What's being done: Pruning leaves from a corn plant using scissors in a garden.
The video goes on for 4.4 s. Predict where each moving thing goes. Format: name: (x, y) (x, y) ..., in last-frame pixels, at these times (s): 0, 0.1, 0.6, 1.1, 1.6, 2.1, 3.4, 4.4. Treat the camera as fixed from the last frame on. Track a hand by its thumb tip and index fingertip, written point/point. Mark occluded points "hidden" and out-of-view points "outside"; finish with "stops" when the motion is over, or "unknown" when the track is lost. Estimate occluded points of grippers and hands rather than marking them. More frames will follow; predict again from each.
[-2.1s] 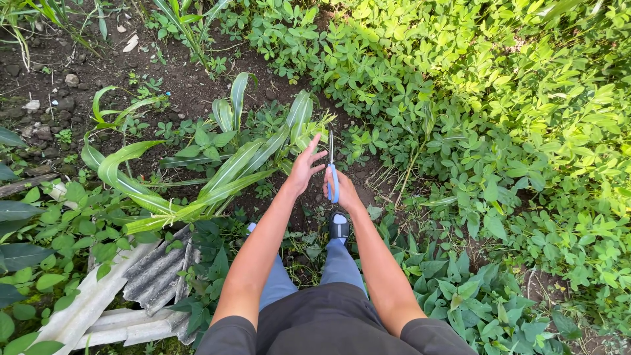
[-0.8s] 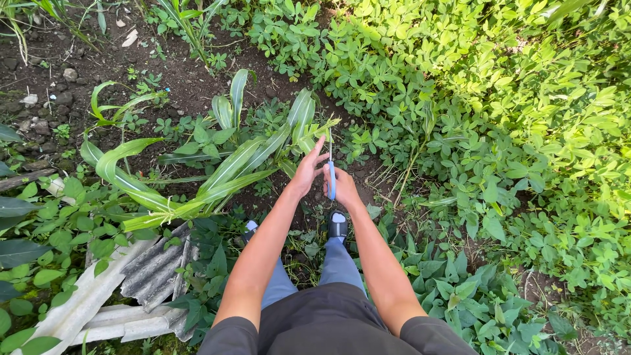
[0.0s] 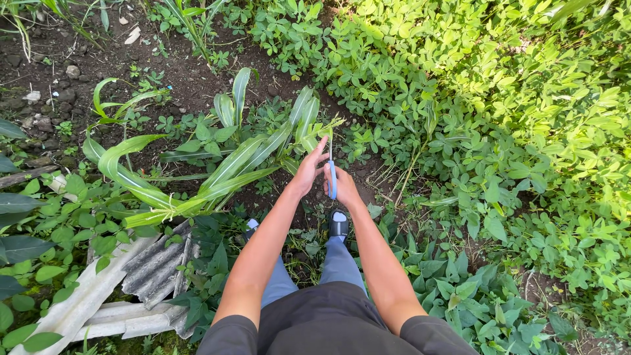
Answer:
blue-handled scissors: (331, 168) (332, 168) (332, 168) (336, 168) (340, 169) (316, 183) (315, 189) (449, 182)
left hand: (318, 145)/(326, 136) (319, 146)/(326, 136) (316, 139)/(324, 133) (316, 141)/(321, 131) (317, 147)/(325, 136) (278, 179)/(283, 162) (261, 203)/(265, 181) (414, 146)/(422, 138)
right hand: (325, 164)/(325, 179) (325, 163)/(326, 180) (326, 165)/(327, 182) (332, 166)/(328, 180) (336, 164)/(330, 178) (311, 182)/(309, 192) (309, 191)/(310, 202) (447, 179)/(431, 183)

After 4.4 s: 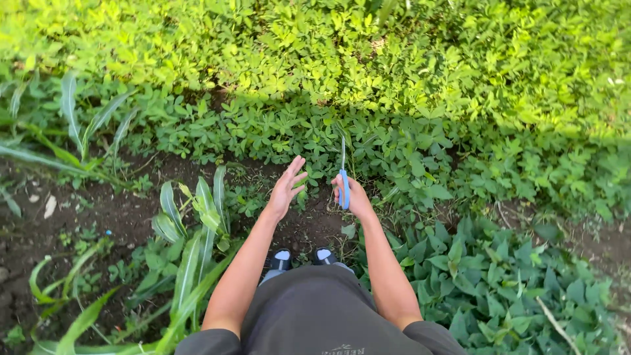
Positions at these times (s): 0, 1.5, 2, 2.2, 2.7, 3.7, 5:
blue-handled scissors: (343, 176) (496, 189) (576, 185) (599, 174) outside (629, 130) (593, 126)
left hand: (290, 168)/(298, 156) (451, 143)/(457, 144) (522, 132)/(524, 131) (549, 122)/(550, 122) (588, 108)/(589, 109) (580, 97)/(580, 99) (541, 97)/(542, 98)
right hand: (338, 175)/(332, 184) (494, 187)/(482, 192) (575, 182)/(559, 187) (598, 171)/(581, 177) outside/(616, 155) (629, 126)/(612, 134) (594, 123)/(575, 131)

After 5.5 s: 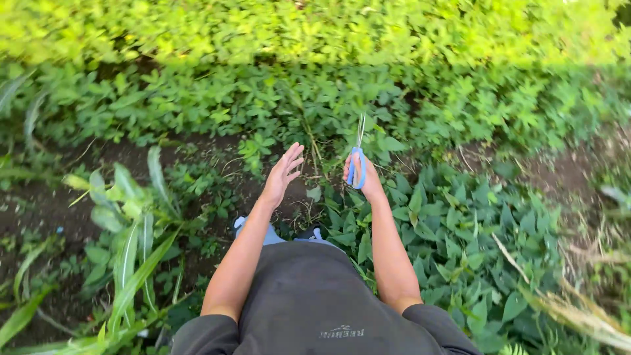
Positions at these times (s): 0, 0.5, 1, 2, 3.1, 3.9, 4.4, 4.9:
blue-handled scissors: (357, 154) (230, 175) (132, 197) (81, 165) (83, 128) (86, 145) (85, 163) (86, 192)
left hand: (285, 156)/(296, 143) (150, 212)/(161, 190) (60, 251)/(73, 226) outside/(11, 218) (24, 186)/(29, 172) (18, 209)/(26, 192) (12, 238)/(17, 217) (21, 285)/(23, 259)
right hand: (356, 152)/(347, 162) (224, 175)/(225, 185) (127, 200)/(134, 210) (73, 165)/(84, 177) (81, 130)/(88, 139) (81, 144)/(91, 156) (80, 162)/(88, 175) (79, 192)/(89, 204)

